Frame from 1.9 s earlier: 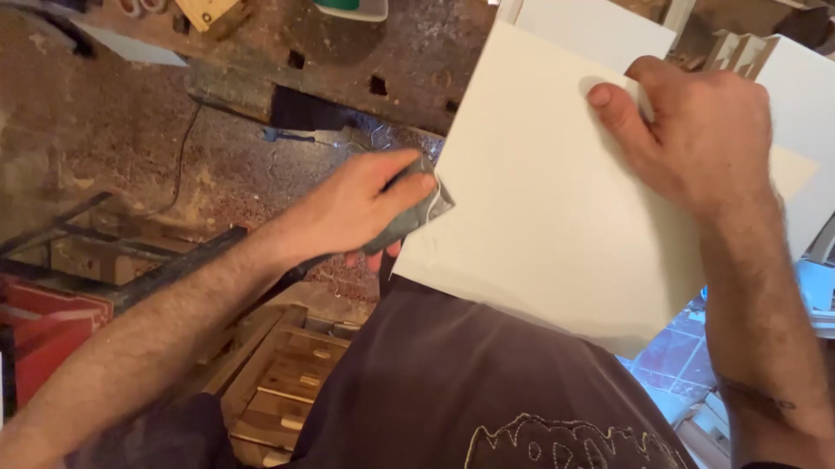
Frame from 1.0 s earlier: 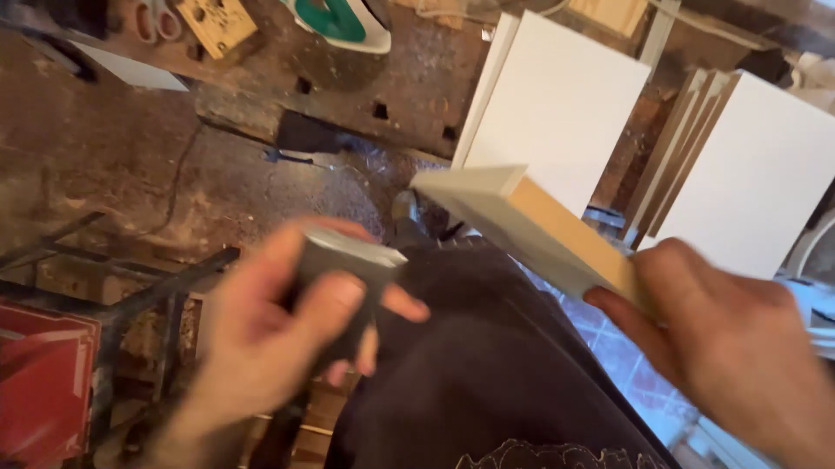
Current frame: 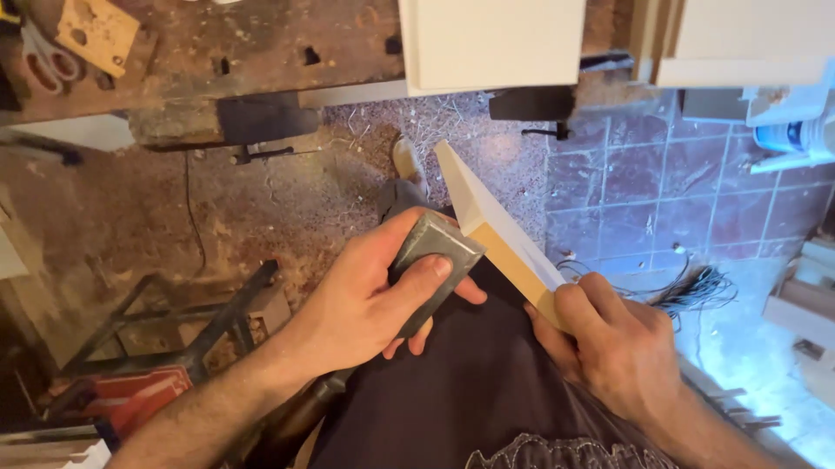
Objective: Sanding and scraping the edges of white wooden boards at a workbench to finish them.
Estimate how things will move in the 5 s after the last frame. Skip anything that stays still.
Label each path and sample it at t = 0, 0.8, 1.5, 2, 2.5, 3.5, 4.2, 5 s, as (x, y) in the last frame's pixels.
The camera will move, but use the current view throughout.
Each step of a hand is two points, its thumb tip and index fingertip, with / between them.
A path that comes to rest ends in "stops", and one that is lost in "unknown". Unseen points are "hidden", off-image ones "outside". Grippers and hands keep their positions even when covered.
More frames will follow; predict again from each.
wide chisel with wooden handle: (420, 287) (661, 403) (609, 295) (540, 309) (551, 364) (546, 343) (786, 325) (620, 390)
white board: (502, 241) (677, 387) (659, 403) (658, 358) (700, 348) (709, 352) (727, 397) (632, 361)
left hand: (447, 261)/(454, 263) (682, 438)/(683, 428) (624, 342)/(617, 315) (595, 275)/(588, 251) (588, 347)/(592, 333) (581, 326)/(559, 336) outside (663, 376)/(653, 372)
right hand: (534, 306)/(570, 321) (672, 449)/(691, 468) (701, 388)/(682, 381) (764, 331)/(756, 379) (833, 327)/(822, 382) (818, 320)/outside (821, 391)/outside (629, 427)/(652, 430)

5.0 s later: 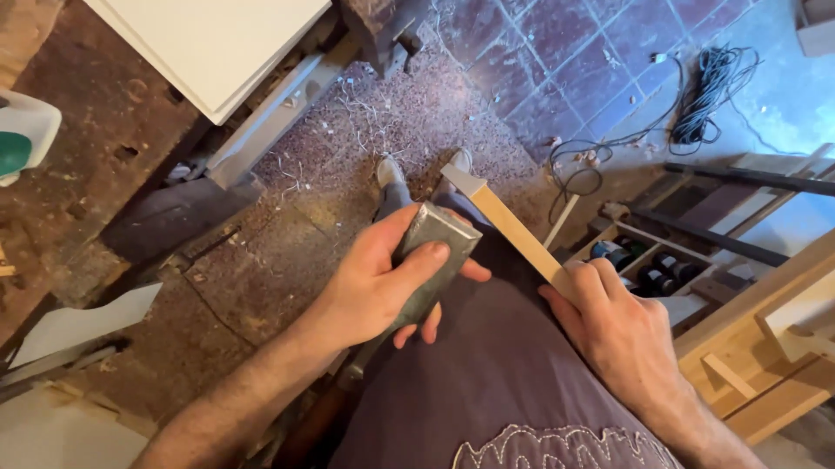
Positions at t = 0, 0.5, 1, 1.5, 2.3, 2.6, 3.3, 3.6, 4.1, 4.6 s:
wide chisel with wooden handle: (420, 284) (410, 264) (415, 267) (358, 276) (365, 260) (363, 261) (408, 277) (436, 299) (453, 279) (481, 276)
white board: (515, 232) (501, 231) (505, 241) (525, 252) (523, 254) (529, 240) (541, 218) (549, 211) (556, 207) (543, 171)
left hand: (448, 243)/(456, 243) (440, 221)/(450, 223) (454, 257)/(442, 281) (437, 261)/(383, 296) (456, 282)/(383, 308) (458, 271)/(385, 302) (462, 231)/(500, 258) (482, 246)/(507, 243) (478, 225)/(512, 201) (504, 228)/(528, 188)
right hand: (547, 297)/(573, 285) (536, 297)/(559, 283) (537, 303)/(557, 289) (558, 302)/(560, 288) (558, 283)/(552, 283) (557, 277)/(554, 270) (582, 257)/(585, 239) (590, 252)/(592, 232) (623, 230)/(624, 210) (647, 170)/(648, 155)

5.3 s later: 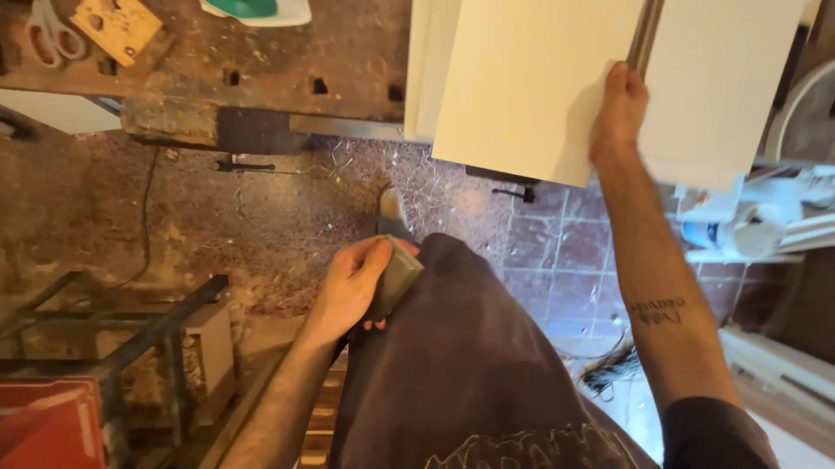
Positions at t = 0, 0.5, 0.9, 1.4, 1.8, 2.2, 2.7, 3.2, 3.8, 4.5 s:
wide chisel with wooden handle: (388, 284) (342, 257) (397, 258) (489, 276) (490, 256) (407, 307) (429, 315) (556, 285) (580, 380) (592, 420)
white board: (535, 78) (496, 68) stops
white board: (718, 85) (718, 85) (697, 81) (719, 75) (712, 145) (587, 259) (590, 290) (615, 328) (657, 367) (602, 378)
left hand: (389, 241)/(417, 257) (334, 213)/(366, 229) (407, 225)/(411, 231) (493, 242)/(495, 253) (503, 226)/(501, 237) (420, 283)/(416, 270) (448, 300)/(421, 307) (592, 268)/(578, 275) (617, 339)/(616, 336) (623, 398)/(626, 392)
right hand: (620, 67)/(609, 81) (601, 40)/(607, 23) (733, 92)/(763, 108) (809, 68)/(777, 96) outside/(833, 143) (679, 206)/(682, 224) (687, 252)/(691, 274) (710, 289)/(722, 298) (731, 432)/(764, 418) (635, 464)/(659, 454)

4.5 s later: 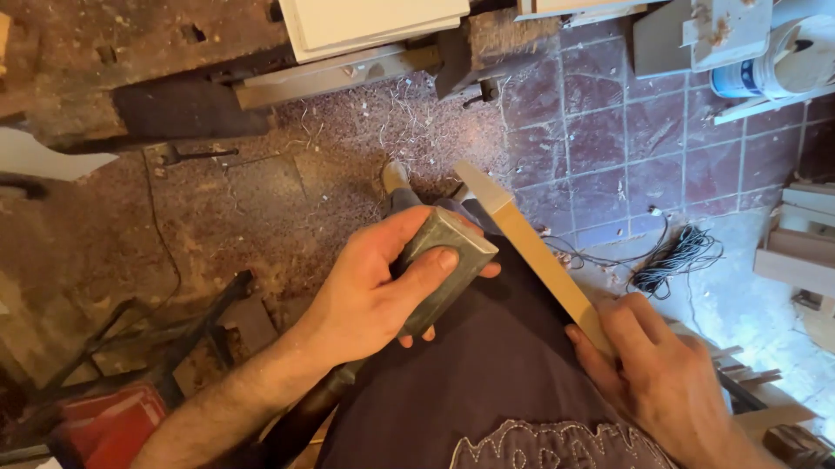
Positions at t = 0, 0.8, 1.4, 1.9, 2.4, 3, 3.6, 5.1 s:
wide chisel with wooden handle: (431, 287) (444, 272) (362, 209) (427, 178) (455, 161) (336, 273) (366, 320) (304, 165)
white board: (535, 254) (526, 257) (526, 265) (514, 254) (566, 251) (601, 215) (601, 210) (577, 228)
left hand: (455, 250)/(477, 246) (473, 242)/(480, 256) (407, 208)/(422, 189) (452, 200)/(422, 185) (473, 200)/(478, 172) (356, 237)/(365, 218) (381, 295)/(400, 272) (307, 26)/(359, 81)
right hand: (573, 336)/(598, 318) (576, 344)/(587, 316) (581, 349)/(584, 320) (547, 340)/(559, 323) (621, 170)/(618, 151) (678, 108)/(722, 162) (707, 103)/(671, 92) (652, 199)/(727, 143)

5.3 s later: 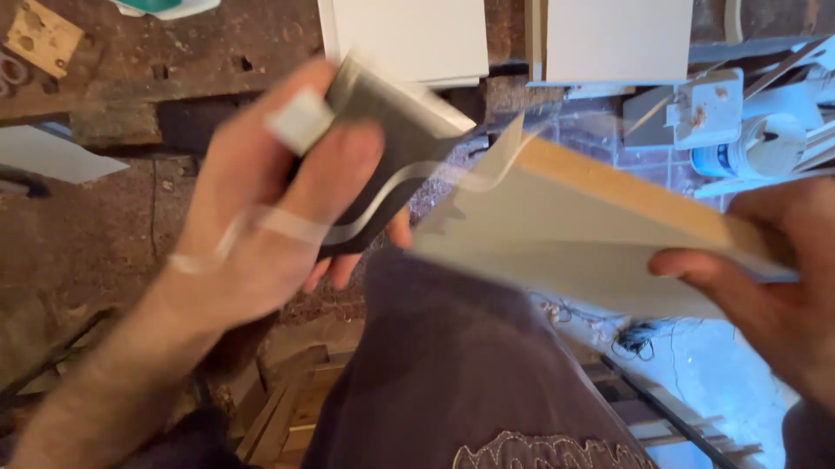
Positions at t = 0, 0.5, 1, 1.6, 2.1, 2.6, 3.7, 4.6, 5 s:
wide chisel with wooden handle: (372, 176) (387, 286) (432, 273) (425, 279) (427, 281) (384, 290) (384, 308) (392, 293) (374, 297)
white board: (587, 228) (502, 252) (505, 256) (498, 262) (497, 276) (505, 281) (502, 288) (511, 291) (500, 270)
left hand: (362, 149)/(410, 148) (398, 259)/(410, 246) (448, 244)/(456, 243) (448, 254)/(454, 256) (442, 268)/(437, 284) (407, 253)/(406, 294) (458, 327)/(394, 345) (452, 270)/(410, 306) (401, 254)/(437, 293)
right hand: (663, 272)/(735, 214) (532, 289)/(560, 287) (533, 298)/(561, 306) (525, 307)/(561, 315) (515, 321)/(545, 326) (547, 324)/(557, 322) (548, 333)/(547, 324) (553, 335)/(551, 323) (561, 308)/(561, 291)

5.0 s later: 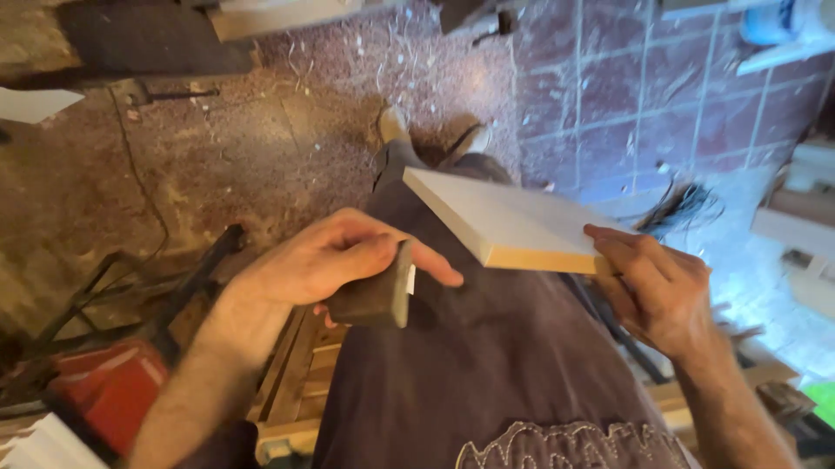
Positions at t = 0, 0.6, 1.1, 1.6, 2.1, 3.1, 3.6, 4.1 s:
wide chisel with wooden handle: (368, 297) (294, 253) (305, 275) (348, 243) (370, 232) (387, 222) (395, 243) (405, 240)
white board: (522, 221) outside outside stops
white board: hidden outside outside outside outside (671, 93) (744, 70) (596, 58)
left hand: (397, 242)/(449, 277) (271, 210)/(325, 236) (303, 247)/(317, 269) (342, 201)/(355, 247) (364, 195)/(374, 236) (458, 180)/(465, 150) (465, 226)/(468, 179) (466, 215)/(479, 193)
right hand: (599, 264)/(599, 245) outside outside outside outside (430, 51)/(508, 36) (417, 135)/(480, 145) outside

